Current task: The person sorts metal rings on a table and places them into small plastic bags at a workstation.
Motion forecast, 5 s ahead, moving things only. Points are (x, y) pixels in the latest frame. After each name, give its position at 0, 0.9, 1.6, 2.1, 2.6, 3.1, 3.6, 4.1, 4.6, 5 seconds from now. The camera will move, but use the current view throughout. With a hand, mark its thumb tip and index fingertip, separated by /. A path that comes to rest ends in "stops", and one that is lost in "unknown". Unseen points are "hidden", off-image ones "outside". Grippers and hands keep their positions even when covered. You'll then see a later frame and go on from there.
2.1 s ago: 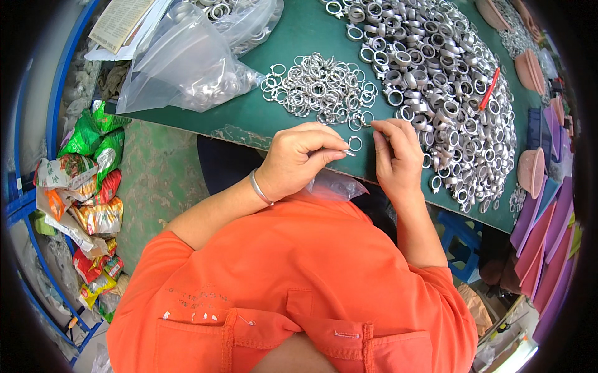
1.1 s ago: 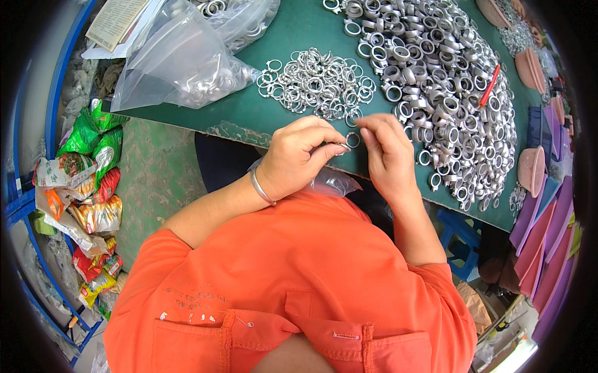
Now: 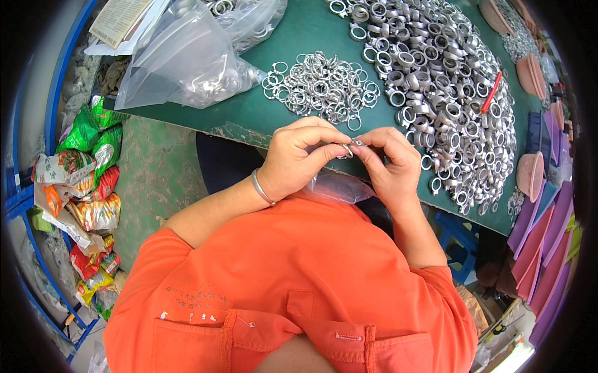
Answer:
thin silver ring: (354, 122) (358, 121) (376, 137) (354, 148) hidden hidden hidden hidden hidden hidden
thin silver ring: hidden hidden hidden hidden (357, 116) (373, 133) (366, 147) hidden hidden hidden
thin silver ring: hidden hidden hidden hidden hidden (334, 112) (330, 113) (340, 127) stops
thin silver ring: hidden hidden hidden hidden hidden hidden hidden (360, 122) (377, 119) (352, 133)
left hand: (339, 150)/(345, 141) (327, 146)/(334, 135) (327, 111)/(337, 100) (343, 145)/(349, 137) (330, 122)/(336, 107) (330, 117)/(326, 108) (329, 126)/(328, 120) (333, 139)/(336, 131) (329, 140)/(330, 133) (333, 142)/(331, 135)
right hand: (356, 146)/(360, 141) (356, 132)/(368, 118) (370, 134)/(369, 133) (360, 142)/(358, 138) (356, 122)/(360, 115) (374, 129)/(368, 126) (365, 124)/(370, 119) (366, 120)/(374, 117) (369, 123)/(373, 116) (357, 136)/(357, 127)

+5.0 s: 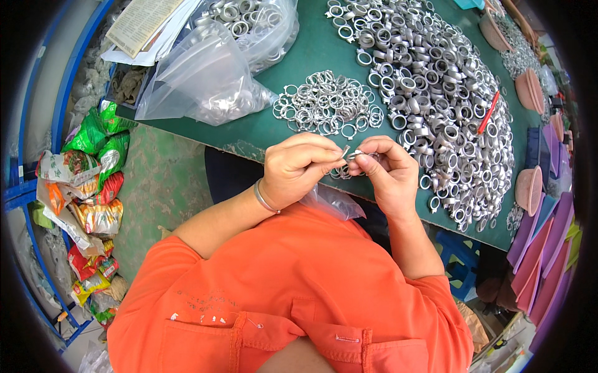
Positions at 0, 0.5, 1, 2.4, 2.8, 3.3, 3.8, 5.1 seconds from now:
thin silver ring: (349, 131) (349, 131) (349, 131) (349, 131) (354, 139) (356, 146) hidden hidden
thin silver ring: hidden hidden hidden hidden (362, 123) (362, 123) (362, 122) (353, 143)
left hand: (338, 162)/(336, 156) (338, 162)/(337, 155) (338, 163)/(336, 157) (333, 150)/(337, 141) (334, 140)/(332, 128) (329, 131)/(328, 123) (328, 134)/(329, 124) (322, 135)/(326, 121)
right hand: (360, 157)/(360, 149) (369, 144)/(374, 135) (363, 151)/(370, 141) (373, 154)/(369, 145) (353, 147)/(360, 142) (362, 146)/(366, 140) (361, 138)/(368, 132) (355, 145)/(360, 140)

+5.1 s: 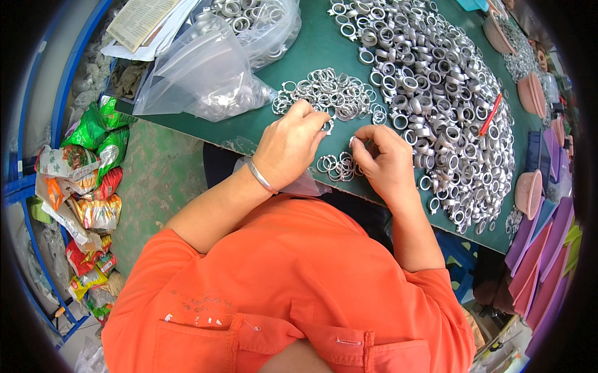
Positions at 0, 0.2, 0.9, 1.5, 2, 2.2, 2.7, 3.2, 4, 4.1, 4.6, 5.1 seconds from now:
thin silver ring: (378, 117) (378, 117) (376, 116) (367, 140) hidden hidden hidden hidden hidden hidden hidden hidden
thin silver ring: hidden hidden hidden (310, 122) (315, 136) (314, 138) hidden hidden hidden hidden hidden hidden
thin silver ring: hidden hidden hidden hidden (376, 113) (376, 115) (365, 141) (364, 149) hidden hidden hidden hidden
thin silver ring: hidden hidden hidden hidden hidden hidden hidden hidden (308, 149) (306, 149) (308, 144) (323, 144)
thin silver ring: hidden hidden hidden hidden hidden hidden hidden hidden (373, 113) (373, 113) (373, 115) (366, 149)
left hand: (321, 133)/(326, 119) (320, 133)/(322, 121) (316, 132)/(313, 128) (304, 130)/(314, 113) (313, 143)/(320, 128) (312, 144)/(317, 131) (313, 142)/(321, 131) (299, 141)/(308, 137) (301, 145)/(306, 140) (301, 148)/(305, 141) (302, 142)/(304, 136) (319, 144)/(324, 135)
right hand: (355, 143)/(360, 138) (359, 147)/(362, 140) (380, 126)/(383, 119) (365, 139)/(360, 136) (386, 129)/(381, 115) (379, 124)/(378, 117) (367, 138)/(363, 136) (370, 146)/(370, 146) (375, 144)/(377, 134) (372, 148)/(376, 140) (376, 123)/(379, 122) (368, 149)/(367, 141)

